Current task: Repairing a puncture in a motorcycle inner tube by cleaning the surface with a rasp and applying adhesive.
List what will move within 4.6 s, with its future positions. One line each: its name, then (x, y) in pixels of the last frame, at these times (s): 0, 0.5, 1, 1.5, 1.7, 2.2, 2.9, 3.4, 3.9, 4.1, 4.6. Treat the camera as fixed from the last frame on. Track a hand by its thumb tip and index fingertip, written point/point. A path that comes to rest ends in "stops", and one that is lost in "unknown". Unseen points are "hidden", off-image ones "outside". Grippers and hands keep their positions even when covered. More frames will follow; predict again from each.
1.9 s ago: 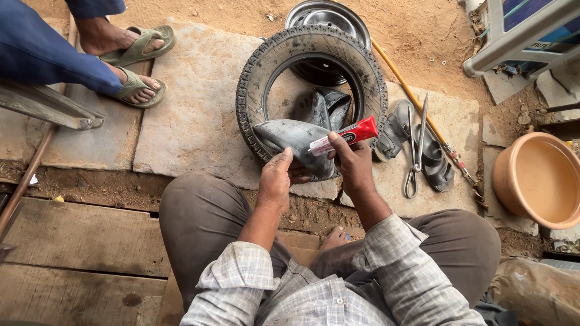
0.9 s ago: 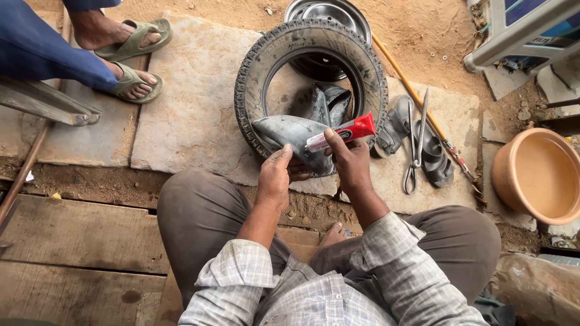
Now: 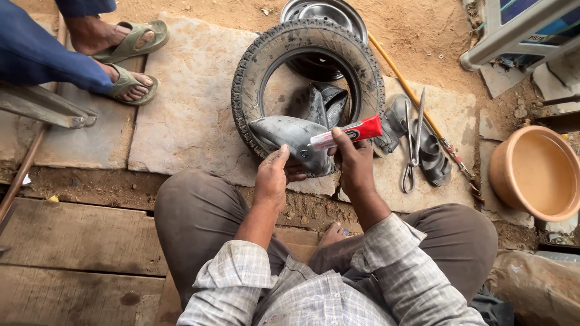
red and white adhesive tube: (346, 133) (337, 134) (354, 144) (311, 172) (304, 172) (300, 168) (304, 171) (305, 172) (305, 177) (306, 173) (404, 116)
grey rubber inner tube: (294, 137) (291, 137) (293, 141) (313, 133) (316, 136) (304, 134) (305, 133) (306, 136) (307, 138) (308, 136) (296, 138)
left hand: (283, 146)/(297, 151) (282, 146)/(297, 150) (293, 157)/(300, 156) (330, 170)/(307, 147) (323, 166)/(315, 150) (312, 168)/(295, 145) (316, 173)/(300, 152) (318, 175)/(299, 151) (315, 174)/(301, 153) (315, 176)/(304, 157) (284, 149)/(295, 150)
right hand: (336, 132)/(334, 141) (329, 134)/(329, 141) (367, 134)/(346, 146) (335, 168)/(311, 181) (318, 213)/(313, 223) (337, 169)/(331, 170) (313, 171)/(308, 159) (307, 172)/(323, 170) (305, 173)/(320, 175) (305, 178)/(317, 171) (414, 145)/(406, 134)

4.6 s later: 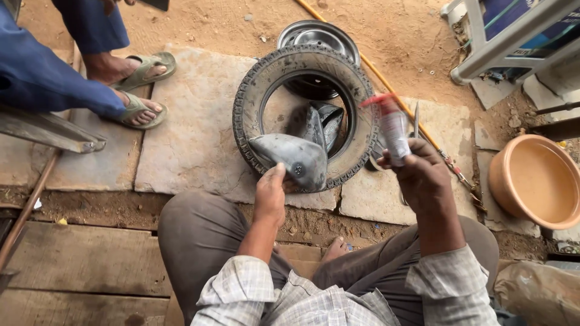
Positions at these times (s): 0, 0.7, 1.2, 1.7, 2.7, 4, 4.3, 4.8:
red and white adhesive tube: (391, 129) (328, 160) (327, 159) (323, 162) (319, 161) stops
right hand: (401, 156)/(394, 146) (313, 164)/(318, 153) (310, 164)/(315, 155) (306, 167)/(311, 156) stops

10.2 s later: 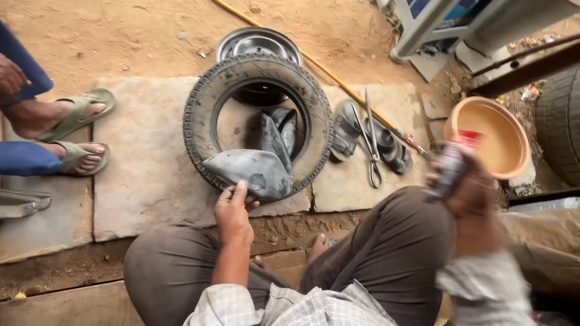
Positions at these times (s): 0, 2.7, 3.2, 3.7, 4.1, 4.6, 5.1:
grey rubber inner tube: (252, 169) (240, 175) (243, 174) (244, 174) (247, 173) (263, 166) (271, 167)
small tan plastic toolbox: hidden hidden hidden outside outside (424, 234) (422, 243)
left hand: (242, 182)/(246, 184) (225, 186)/(235, 188) (230, 184)/(239, 187) (227, 184)/(236, 184) (232, 185)/(242, 186) (241, 179)/(250, 179) (246, 178)/(256, 178)

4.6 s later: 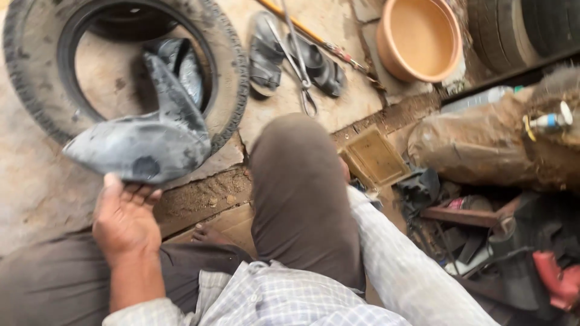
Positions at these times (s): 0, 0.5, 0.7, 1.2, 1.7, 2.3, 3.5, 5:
grey rubber inner tube: (143, 148) (158, 145) (156, 146) (156, 145) (159, 143) (126, 179) (131, 164) (127, 162)
small blue repair patch: hidden hidden hidden hidden hidden (426, 166) (198, 207) (193, 202)
left hand: (111, 177)/(128, 171) (119, 174)/(140, 166) (114, 174)/(137, 163) (110, 179)/(131, 167) (113, 173)/(133, 163) (111, 200)/(126, 194) (179, 213)/(152, 182) (182, 212)/(143, 185)
right hand: (322, 163)/(330, 172) (320, 170)/(321, 183) (358, 172)/(353, 178) (367, 197)/(365, 196) (383, 186)/(382, 186) (426, 161)/(418, 156) (198, 192)/(195, 193) (197, 193)/(188, 194)

